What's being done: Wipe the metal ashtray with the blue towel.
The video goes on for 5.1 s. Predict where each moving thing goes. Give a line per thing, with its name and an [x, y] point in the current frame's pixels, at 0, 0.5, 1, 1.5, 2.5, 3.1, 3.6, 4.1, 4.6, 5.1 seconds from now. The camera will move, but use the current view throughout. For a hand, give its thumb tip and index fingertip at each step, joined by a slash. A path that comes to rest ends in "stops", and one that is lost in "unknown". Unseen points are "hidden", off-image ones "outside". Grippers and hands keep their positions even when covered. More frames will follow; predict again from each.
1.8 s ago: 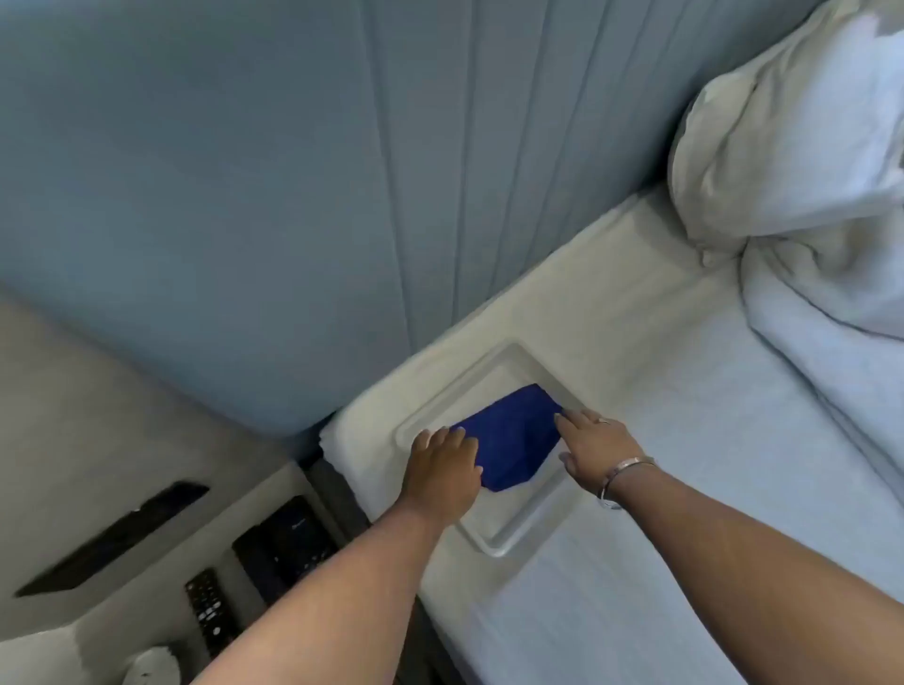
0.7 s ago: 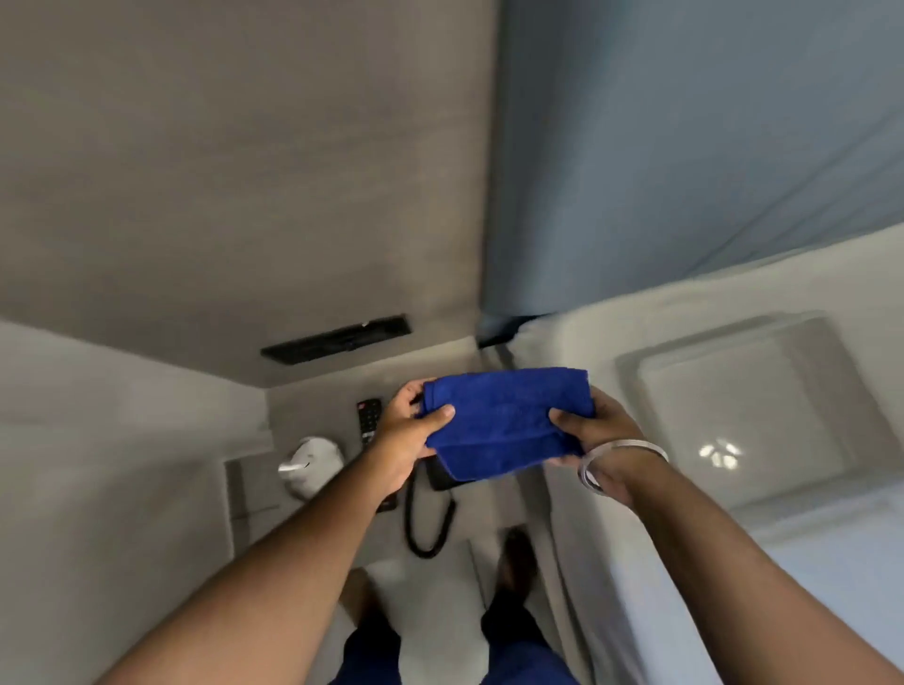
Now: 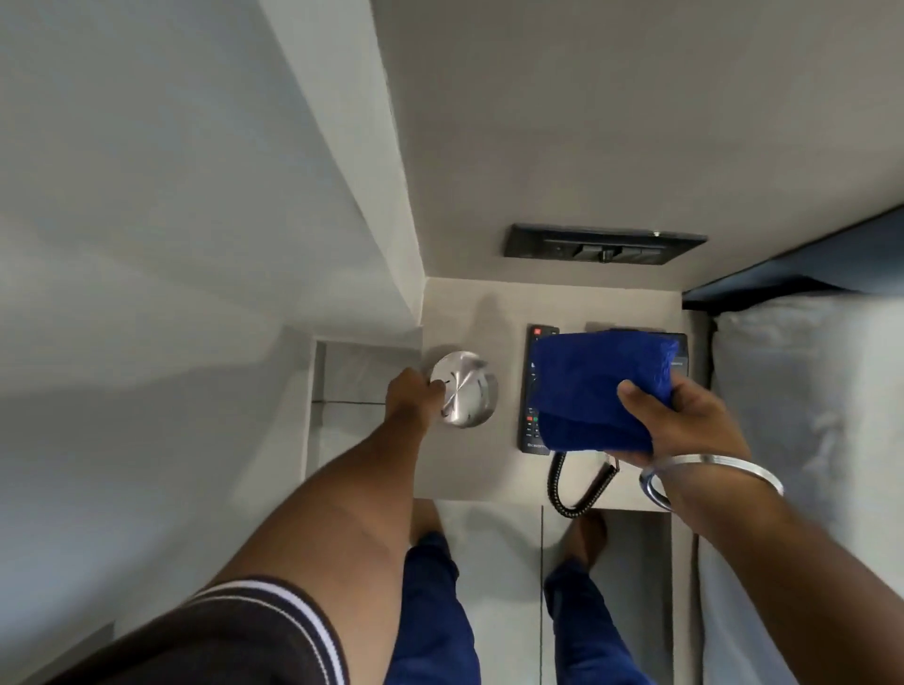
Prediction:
round metal ashtray: [462, 388] [522, 326] hidden hidden hidden hidden hidden hidden hidden hidden
left hand: [435, 389]/[425, 392] [484, 381]/[554, 263] unknown

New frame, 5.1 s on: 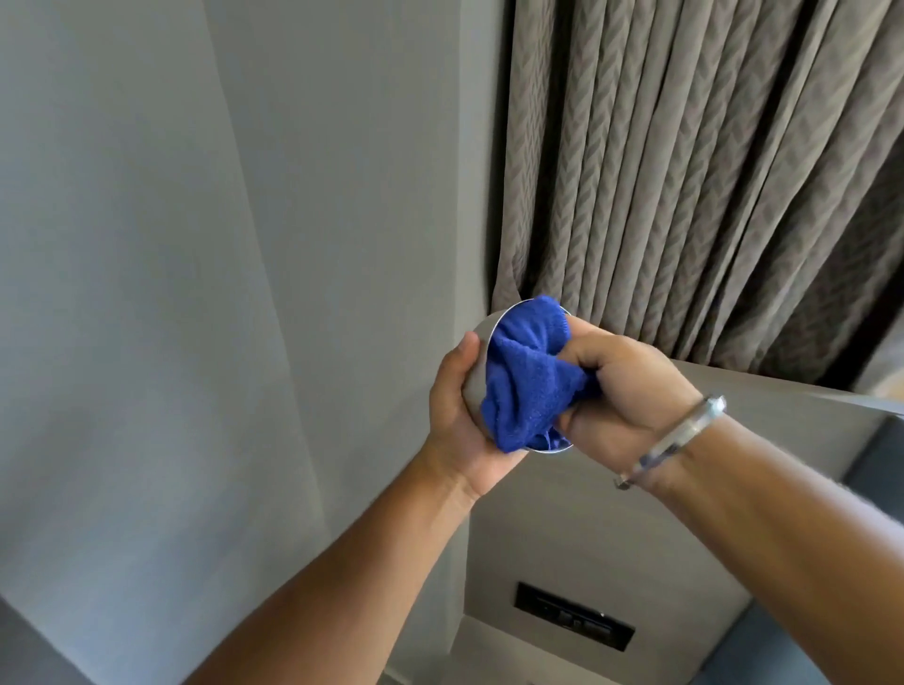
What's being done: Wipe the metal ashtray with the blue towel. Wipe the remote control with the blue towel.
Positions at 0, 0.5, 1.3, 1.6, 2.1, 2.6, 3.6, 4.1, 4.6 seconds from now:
blue towel: [530, 374] [637, 384] [622, 404] [620, 411] [573, 384] [533, 446] outside outside outside
round metal ashtray: [508, 379] [434, 385] [474, 393] [449, 416] [503, 423] [520, 450] outside outside outside
black remote control: outside outside outside outside outside outside outside outside [573, 684]
left hand: [489, 336]/[549, 339] [386, 345]/[478, 317] [431, 350]/[474, 347] [418, 373]/[497, 363] [484, 383]/[525, 371] [507, 416]/[557, 423] outside outside outside/[560, 676]
right hand: [546, 381]/[505, 337] [693, 392]/[641, 336] [657, 411]/[613, 367] [657, 419]/[614, 381] [567, 448]/[537, 427] [542, 454]/[523, 432] outside outside outside

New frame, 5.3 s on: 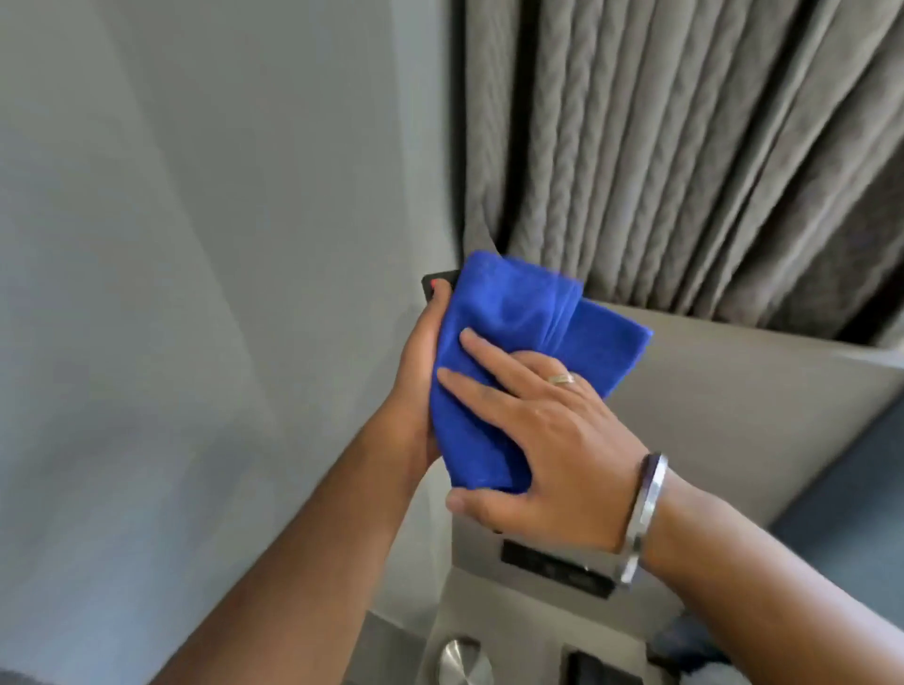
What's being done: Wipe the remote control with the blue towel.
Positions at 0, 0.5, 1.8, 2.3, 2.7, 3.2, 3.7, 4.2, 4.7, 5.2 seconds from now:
blue towel: [516, 346] [448, 248] [554, 466] [505, 445] [606, 444] [553, 459] [587, 476] [549, 462] [548, 448] [683, 442]
black remote control: [445, 290] [362, 257] [460, 329] [476, 323] [474, 347] [485, 350] [490, 373] [490, 367] [512, 374] [486, 353]
left hand: [452, 283]/[529, 313] [314, 135]/[417, 164] [392, 176]/[499, 211] [411, 179]/[520, 217] [417, 194]/[513, 238] [421, 202]/[522, 241] [443, 219]/[532, 265] [436, 217]/[528, 260] [461, 218]/[548, 271] [425, 181]/[529, 235]
right hand: [449, 498]/[445, 369] [448, 374]/[397, 309] [584, 493]/[544, 448] [545, 458]/[513, 436] [626, 423]/[577, 388] [566, 479]/[546, 448] [579, 477]/[544, 421] [580, 492]/[542, 447] [584, 461]/[546, 435] [691, 428]/[634, 385]

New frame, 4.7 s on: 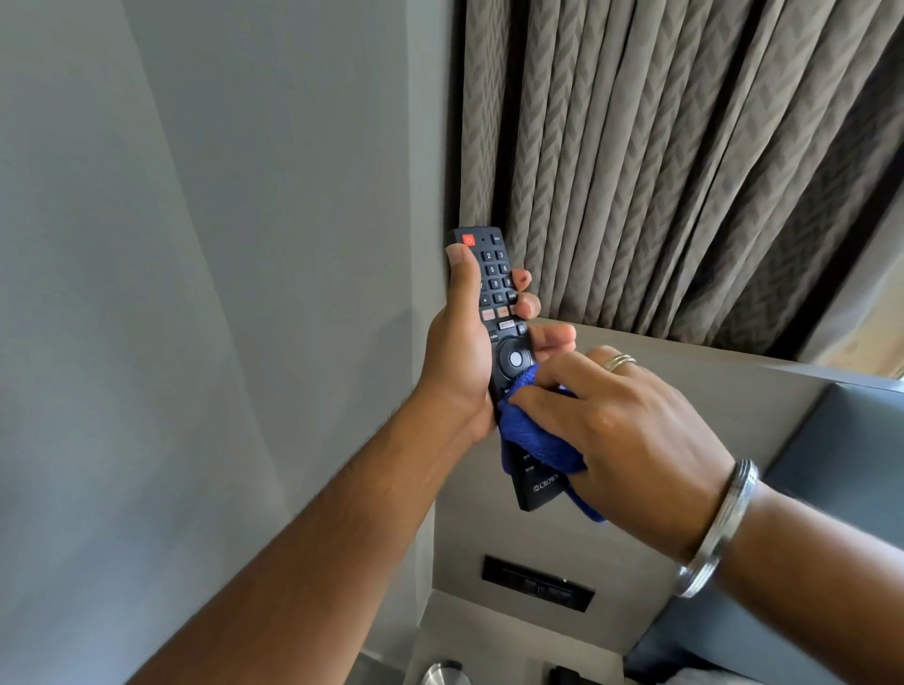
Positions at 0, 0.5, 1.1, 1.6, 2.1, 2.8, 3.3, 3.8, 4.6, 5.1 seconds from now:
blue towel: [537, 435] [643, 428] [559, 458] [590, 458] [605, 486] [606, 488] [690, 440] [549, 375] [558, 588] outside
black remote control: [513, 364] [491, 349] [513, 355] [514, 361] [510, 370] [510, 363] [502, 379] [545, 434] [502, 409] [537, 635]
left hand: [465, 246]/[533, 291] [436, 216]/[518, 261] [448, 230]/[529, 273] [459, 234]/[536, 277] [452, 247]/[529, 286] [452, 238]/[525, 280] [452, 248]/[539, 297] [488, 291]/[569, 315] [463, 319]/[526, 332] [537, 586]/[541, 625]
right hand: [566, 444]/[534, 424] [650, 416]/[604, 383] [566, 474]/[539, 441] [590, 467]/[571, 455] [628, 470]/[602, 440] [617, 497]/[588, 467] [665, 410]/[662, 431] [537, 333]/[519, 323] [572, 662]/[530, 607] outside

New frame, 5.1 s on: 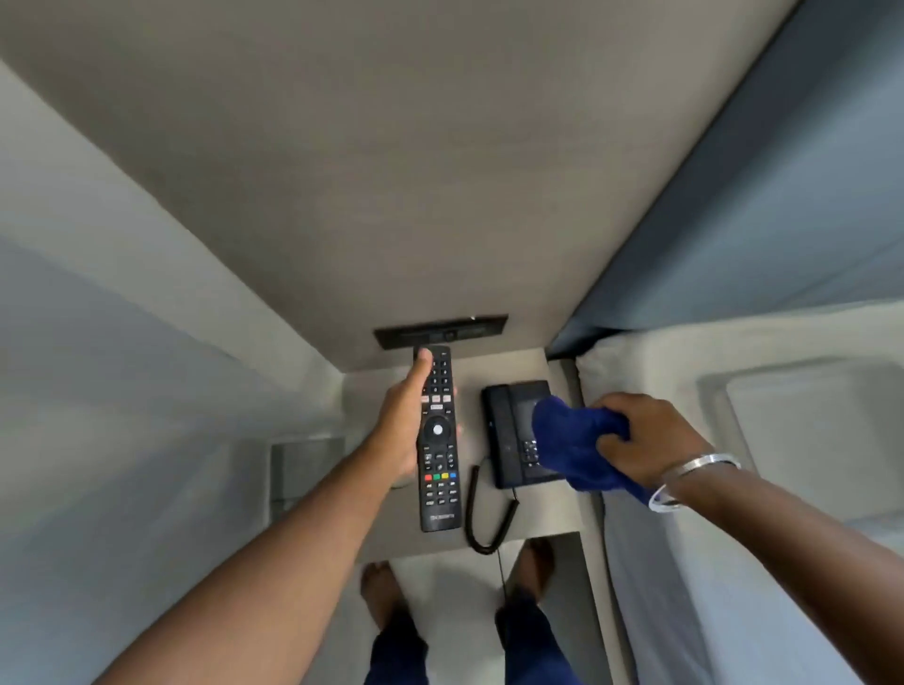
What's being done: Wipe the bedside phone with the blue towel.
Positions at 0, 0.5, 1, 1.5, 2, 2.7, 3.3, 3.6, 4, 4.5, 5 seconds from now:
blue towel: [579, 445] [544, 384] [540, 412] [539, 424] [539, 456] [528, 464] [548, 457] [544, 469] [544, 474] [563, 489] [552, 488]
black remote control: [436, 438] [461, 421] [463, 421] [472, 400] stops
left hand: [434, 352]/[451, 388] [447, 385]/[444, 398] [451, 395]/[436, 400] [497, 373]/[485, 361] [509, 371]/[506, 373] [515, 372]/[509, 373] [518, 374]/[509, 373] [518, 374]/[508, 372] stops
right hand: [609, 444]/[590, 436] [556, 431]/[538, 401] [535, 485]/[530, 442] [521, 429]/[530, 388] [530, 475]/[525, 444] [538, 485]/[532, 456] [556, 478]/[547, 454] [554, 478]/[545, 457] [550, 493]/[547, 466] [566, 492]/[563, 467] [553, 483]/[556, 460]

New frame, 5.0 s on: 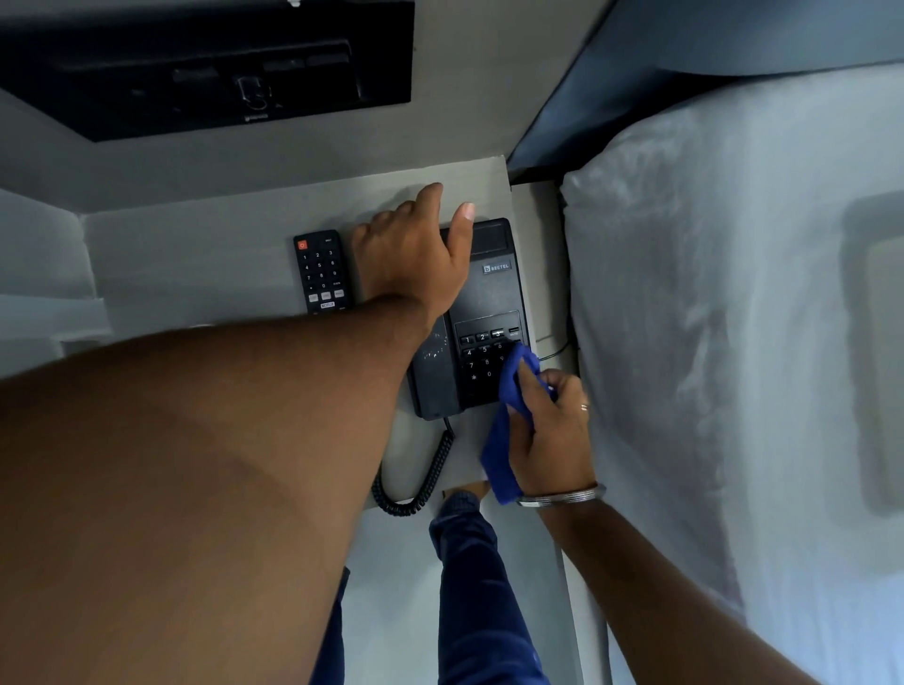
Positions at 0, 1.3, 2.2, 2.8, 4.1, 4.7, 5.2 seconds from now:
blue towel: [511, 417] [471, 445] [460, 420] [433, 321] [511, 378] [481, 447] [365, 371]
left hand: [462, 207]/[435, 193] [455, 204]/[422, 182] [418, 228]/[422, 222] [431, 371]/[366, 323] [458, 222]/[444, 234] [465, 219]/[442, 224] [463, 227]/[449, 230]
right hand: [514, 409]/[520, 367] [489, 422]/[484, 383] [457, 461]/[422, 433] [462, 344]/[445, 300] [504, 424]/[475, 384] [494, 483]/[480, 439] [370, 406]/[398, 362]

